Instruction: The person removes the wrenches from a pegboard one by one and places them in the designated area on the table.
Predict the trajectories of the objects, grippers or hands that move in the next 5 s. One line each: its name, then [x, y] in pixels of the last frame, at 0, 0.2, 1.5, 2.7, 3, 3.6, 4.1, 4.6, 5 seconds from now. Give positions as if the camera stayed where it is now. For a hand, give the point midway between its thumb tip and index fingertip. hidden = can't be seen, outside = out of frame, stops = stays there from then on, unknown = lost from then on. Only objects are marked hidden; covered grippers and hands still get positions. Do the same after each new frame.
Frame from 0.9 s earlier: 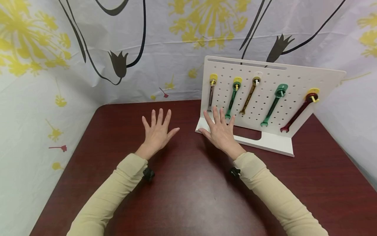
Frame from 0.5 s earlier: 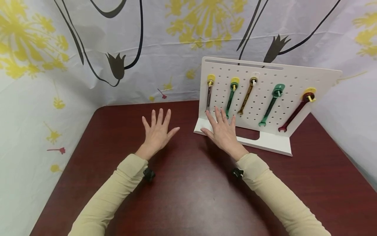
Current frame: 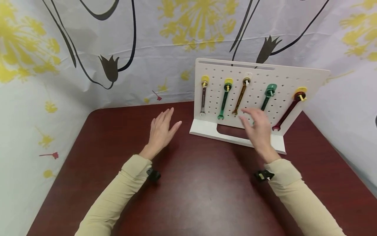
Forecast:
silver wrench: [203, 99] [203, 99] [204, 96] [205, 104] [204, 108] [203, 108] [183, 119] [173, 128] [172, 130]
left hand: [180, 115] [184, 113] [207, 97] [207, 99] [207, 102] [206, 101] [186, 112] [176, 121] [174, 124]
right hand: [245, 113] [272, 109] [303, 108] stops

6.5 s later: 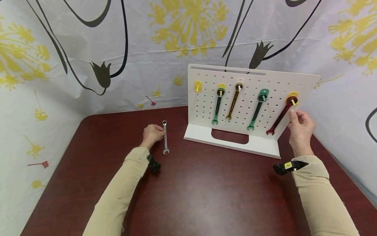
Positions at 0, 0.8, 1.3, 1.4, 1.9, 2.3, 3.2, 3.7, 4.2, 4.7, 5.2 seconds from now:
green wrench: [217, 108] [217, 108] [217, 108] [217, 108] [217, 108] [218, 107] [218, 108] [219, 110] [219, 113] [219, 117] [219, 117]
left hand: [168, 132] [181, 118] [206, 113] [210, 112] [218, 111] [220, 108] [221, 108] [222, 110] [223, 114] [223, 117] [222, 117]

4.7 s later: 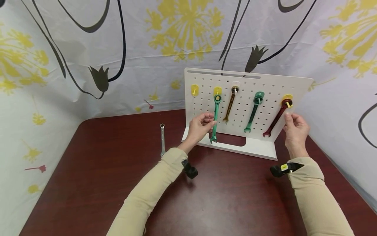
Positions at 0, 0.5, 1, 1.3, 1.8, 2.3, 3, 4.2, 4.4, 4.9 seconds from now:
green wrench: [216, 119] [216, 119] [216, 120] [216, 121] [215, 120] [200, 125] [166, 133] [151, 142] stops
left hand: [219, 119] [219, 119] [219, 120] [219, 122] [218, 120] [203, 124] [169, 131] [154, 139] stops

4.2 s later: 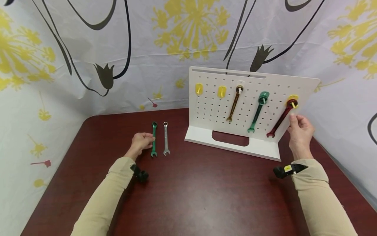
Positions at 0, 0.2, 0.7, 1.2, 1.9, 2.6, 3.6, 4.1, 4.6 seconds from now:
left hand: [157, 137] [158, 138] [157, 139] [157, 140] [171, 124] [218, 116] [235, 109] stops

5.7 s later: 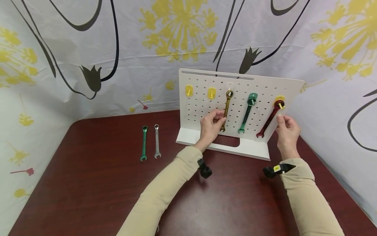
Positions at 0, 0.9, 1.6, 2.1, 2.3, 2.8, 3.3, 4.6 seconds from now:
gold wrench: [226, 111] [228, 117] [227, 116] [207, 119] [198, 120] [169, 128] [143, 137] [133, 144]
left hand: [229, 116] [231, 121] [230, 120] [211, 123] [201, 126] [173, 132] [146, 139] [135, 145]

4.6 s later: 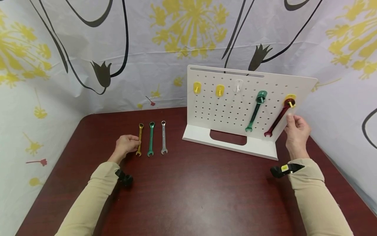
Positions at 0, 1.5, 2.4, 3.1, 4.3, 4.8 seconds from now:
left hand: [143, 141] [191, 122] [239, 120] [253, 118] [257, 114] [257, 114]

